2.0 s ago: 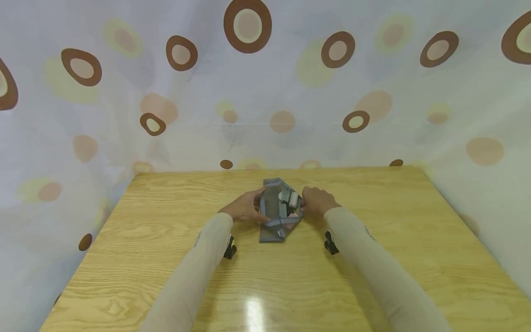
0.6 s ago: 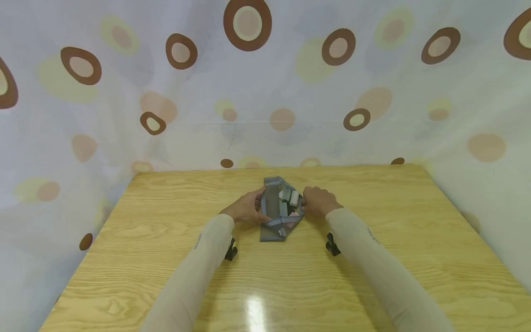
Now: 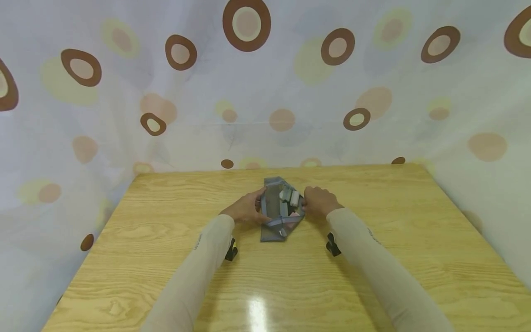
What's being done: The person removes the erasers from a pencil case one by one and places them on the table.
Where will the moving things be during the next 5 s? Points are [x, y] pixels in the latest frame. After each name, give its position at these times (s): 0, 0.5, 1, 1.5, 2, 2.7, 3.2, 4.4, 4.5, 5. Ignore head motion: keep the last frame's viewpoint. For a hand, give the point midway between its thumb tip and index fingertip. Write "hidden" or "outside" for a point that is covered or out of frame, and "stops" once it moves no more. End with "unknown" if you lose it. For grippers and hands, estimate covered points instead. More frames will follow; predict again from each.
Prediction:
white eraser: [295, 197] [295, 197] [295, 197] [295, 197] [294, 197] [295, 197] [295, 198] [308, 190] [311, 189] [324, 188]
right hand: [310, 205] [311, 209] [308, 186] [297, 186] [295, 197] [298, 196] [300, 197] [312, 189] [316, 188] [328, 188]

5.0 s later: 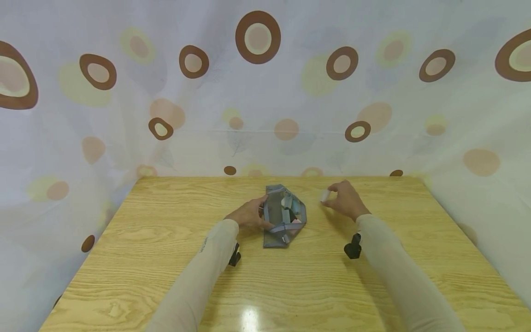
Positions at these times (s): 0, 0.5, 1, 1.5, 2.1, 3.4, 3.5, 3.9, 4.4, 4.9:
white eraser: [325, 196] [332, 200] [335, 203] stops
right hand: [329, 195] [337, 200] [338, 203] [339, 205] [338, 206] [328, 191] [323, 189] [304, 196] [297, 208] [298, 217]

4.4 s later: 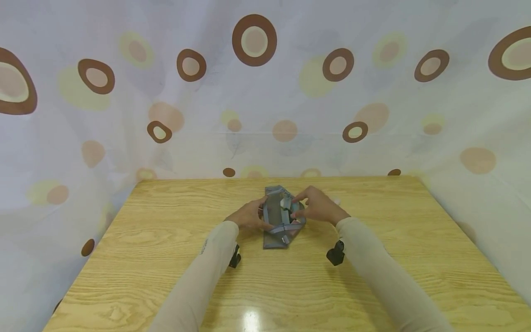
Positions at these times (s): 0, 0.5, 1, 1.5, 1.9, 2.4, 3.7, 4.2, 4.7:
pink eraser: [295, 222] [295, 222] [297, 222] [297, 222] [297, 223] [297, 224] [297, 218] [303, 213] [322, 210]
right hand: [296, 208] [297, 217] [298, 217] [299, 217] [304, 219] [304, 221] [303, 213] [312, 205] [328, 204]

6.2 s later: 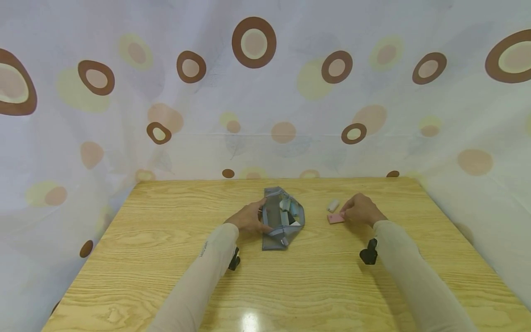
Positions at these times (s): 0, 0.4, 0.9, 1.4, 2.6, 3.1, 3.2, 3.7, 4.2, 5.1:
right hand: [346, 214] [345, 214] [340, 213] [327, 205] [296, 208] [290, 212] [290, 214] stops

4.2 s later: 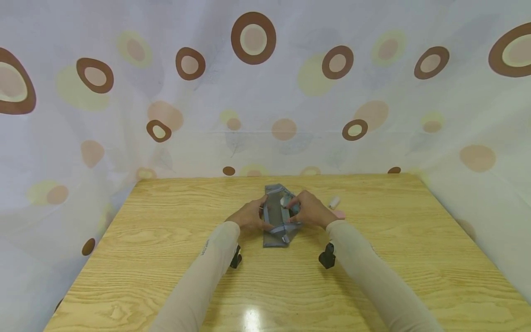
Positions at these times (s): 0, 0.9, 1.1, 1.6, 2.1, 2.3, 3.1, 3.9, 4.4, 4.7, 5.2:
grey-blue eraser: [285, 215] [286, 215] [286, 214] [287, 213] [295, 206] [298, 206] [323, 198] [342, 202] [347, 205] stops
right hand: [292, 214] [293, 214] [293, 214] [293, 213] [300, 207] [304, 205] [328, 199] [348, 202] [351, 205] stops

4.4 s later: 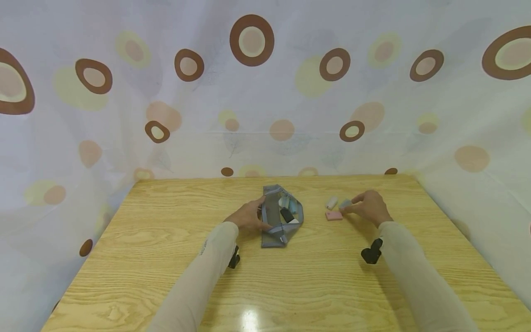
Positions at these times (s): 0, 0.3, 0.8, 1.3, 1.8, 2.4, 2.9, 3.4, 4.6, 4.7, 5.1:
right hand: [348, 206] [349, 207] [348, 209] [350, 209] [350, 209] [351, 207] [339, 192] [313, 195] [292, 207] stops

